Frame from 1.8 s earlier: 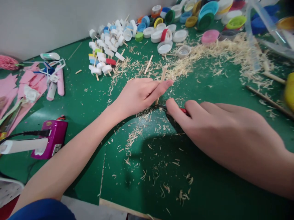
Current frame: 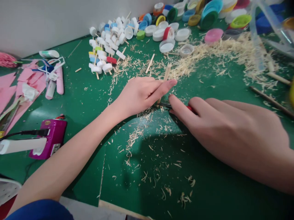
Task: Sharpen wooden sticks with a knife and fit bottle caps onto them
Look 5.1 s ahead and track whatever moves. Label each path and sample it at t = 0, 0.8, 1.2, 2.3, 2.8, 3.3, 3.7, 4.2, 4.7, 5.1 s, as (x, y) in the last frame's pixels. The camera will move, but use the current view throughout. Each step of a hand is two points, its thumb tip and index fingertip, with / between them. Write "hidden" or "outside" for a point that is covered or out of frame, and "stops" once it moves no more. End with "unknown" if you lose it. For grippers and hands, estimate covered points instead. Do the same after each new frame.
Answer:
red utility knife: (189, 109) (188, 107) (190, 108) (188, 103) (185, 103) (186, 105) (188, 103) (184, 105) (187, 104) (187, 105)
left hand: (174, 84)/(157, 100) (174, 84)/(153, 100) (175, 84)/(155, 100) (174, 82)/(153, 99) (172, 80)/(156, 99) (172, 80)/(156, 97) (170, 79)/(154, 98) (172, 79)/(154, 98) (173, 82)/(151, 100) (175, 84)/(150, 100)
right hand: (199, 108)/(181, 103) (199, 107)/(180, 101) (193, 108)/(178, 101) (194, 102)/(176, 96) (191, 103)/(175, 99) (191, 103)/(173, 98) (192, 101)/(176, 95) (193, 105)/(170, 101) (194, 104)/(172, 96) (193, 104)/(173, 97)

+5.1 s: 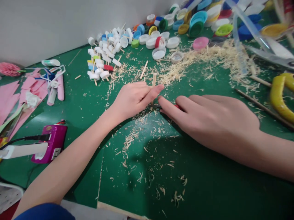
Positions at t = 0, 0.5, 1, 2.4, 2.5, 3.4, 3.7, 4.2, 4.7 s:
right hand: (182, 107)/(165, 101) (183, 109)/(165, 101) (188, 110)/(167, 103) (187, 109)/(167, 103) (186, 108)/(168, 102) (187, 109)/(165, 103) (186, 108)/(168, 101) (184, 108)/(166, 100) (183, 109)/(163, 100)

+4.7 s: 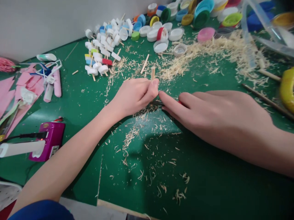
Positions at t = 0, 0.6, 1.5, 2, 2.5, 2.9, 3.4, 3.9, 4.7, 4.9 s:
left hand: (162, 79)/(146, 100) (164, 79)/(146, 99) (161, 81)/(146, 100) (159, 82)/(146, 99) (165, 82)/(147, 100) (163, 83)/(147, 100) (167, 83)/(148, 101) (167, 84)/(147, 102) (166, 87)/(151, 102) (165, 86)/(151, 102)
right hand: (186, 105)/(165, 96) (186, 107)/(165, 100) (186, 105)/(166, 98) (192, 100)/(169, 98) (192, 103)/(174, 98) (190, 106)/(168, 101) (190, 104)/(174, 102) (193, 106)/(171, 101) (192, 107)/(173, 102) (192, 108)/(170, 104)

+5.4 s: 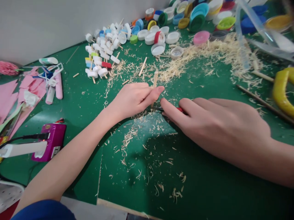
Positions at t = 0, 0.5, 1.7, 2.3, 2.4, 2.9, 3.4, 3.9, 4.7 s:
short wooden stick: (154, 90) (154, 89) (154, 89) (141, 73) (146, 73) (159, 93) (184, 120) (181, 116) (193, 119)
red utility knife: (180, 110) (181, 109) (177, 113) (209, 106) (225, 92) (255, 85) (223, 106) (226, 106) (221, 111)
left hand: (162, 91)/(145, 104) (164, 92)/(141, 104) (164, 91)/(144, 105) (159, 62)/(162, 76) (162, 69)/(168, 66) (161, 85)/(168, 78) (215, 105)/(190, 104) (228, 125)/(194, 110) (263, 160)/(195, 122)
right hand: (186, 111)/(169, 106) (187, 111)/(169, 104) (189, 116)/(167, 106) (202, 110)/(198, 100) (208, 108)/(213, 92) (210, 103)/(219, 82) (189, 111)/(197, 92) (187, 113)/(194, 95) (185, 116)/(191, 99)

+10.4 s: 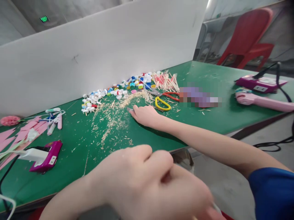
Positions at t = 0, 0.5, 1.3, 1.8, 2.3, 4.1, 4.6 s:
short wooden stick: hidden (127, 100) (128, 108) (126, 109) (126, 110) hidden hidden
red utility knife: (139, 113) (146, 106) (142, 109) (142, 110) (146, 112) (147, 107) (146, 108)
right hand: (132, 117)/(135, 111) (137, 111)/(140, 105) (132, 114)/(133, 107) (133, 114)/(135, 107) (134, 115)/(136, 108) (136, 105)/(144, 105) (135, 108)/(142, 106)

